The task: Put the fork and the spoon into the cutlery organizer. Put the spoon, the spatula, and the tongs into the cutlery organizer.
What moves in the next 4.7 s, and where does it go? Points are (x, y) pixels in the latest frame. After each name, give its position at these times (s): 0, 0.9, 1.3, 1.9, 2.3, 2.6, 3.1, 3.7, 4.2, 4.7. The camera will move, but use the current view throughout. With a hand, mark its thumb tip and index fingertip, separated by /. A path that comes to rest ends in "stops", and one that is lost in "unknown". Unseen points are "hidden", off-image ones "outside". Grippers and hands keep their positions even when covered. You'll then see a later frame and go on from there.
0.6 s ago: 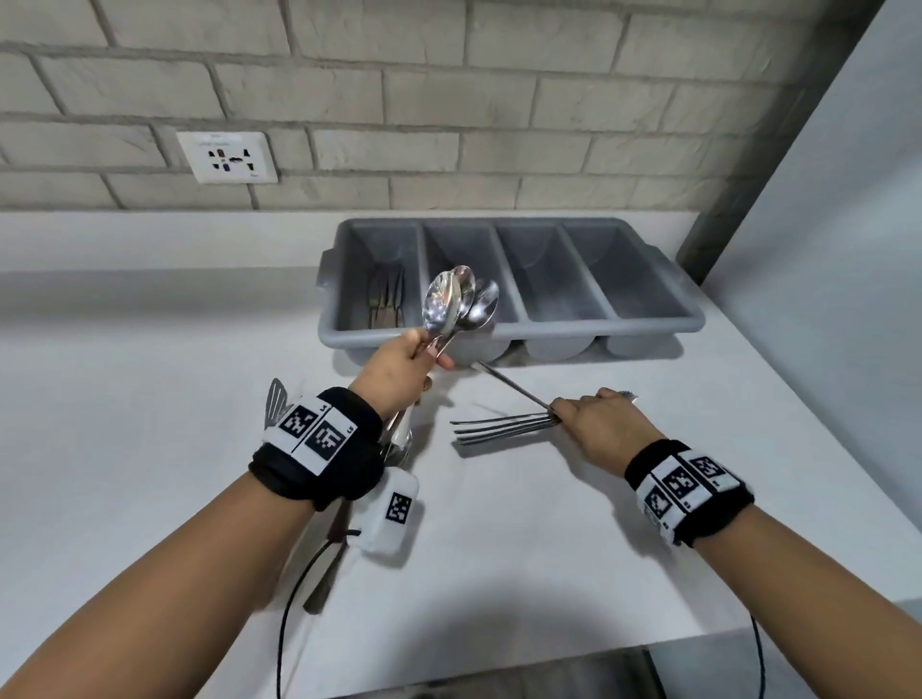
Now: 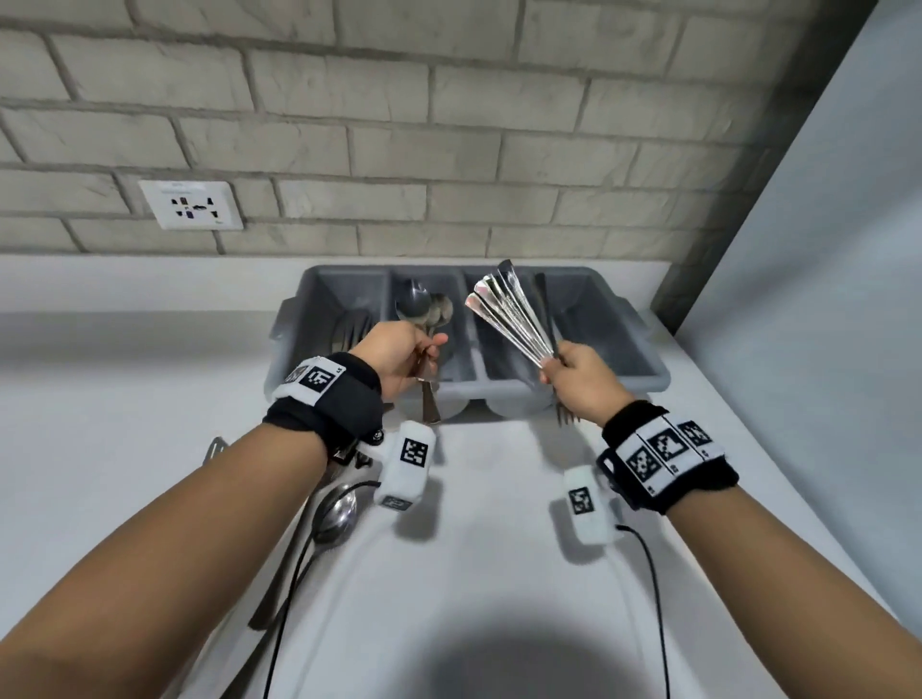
bunch of metal forks: (527, 337) (498, 340) (496, 343) (492, 347) (492, 347) (492, 347) (492, 347) (492, 347) hidden hidden
slotted metal tongs: (215, 454) (215, 454) (215, 454) (241, 567) (241, 547) (259, 507) (306, 412) (403, 329) (393, 307) (375, 316)
pair of long serving spoons: (300, 565) (300, 565) (300, 565) (306, 549) (340, 541) (359, 522) (395, 494) (505, 396) (490, 316) (447, 327)
left hand: (420, 349)/(435, 337) (436, 342)/(437, 343) (381, 357)/(390, 343) (259, 596)/(193, 545) (252, 577)/(211, 554) (262, 525)/(213, 479) (302, 435)/(271, 403) (409, 358)/(393, 340) (406, 311)/(408, 315) (385, 310)/(383, 324)
right hand: (544, 359)/(544, 373) (521, 323)/(515, 338) (459, 354)/(448, 337) (339, 544)/(289, 519) (351, 532)/(342, 532) (387, 510)/(368, 526) (424, 496)/(399, 497) (540, 418)/(513, 396) (512, 336)/(494, 301) (456, 326)/(449, 319)

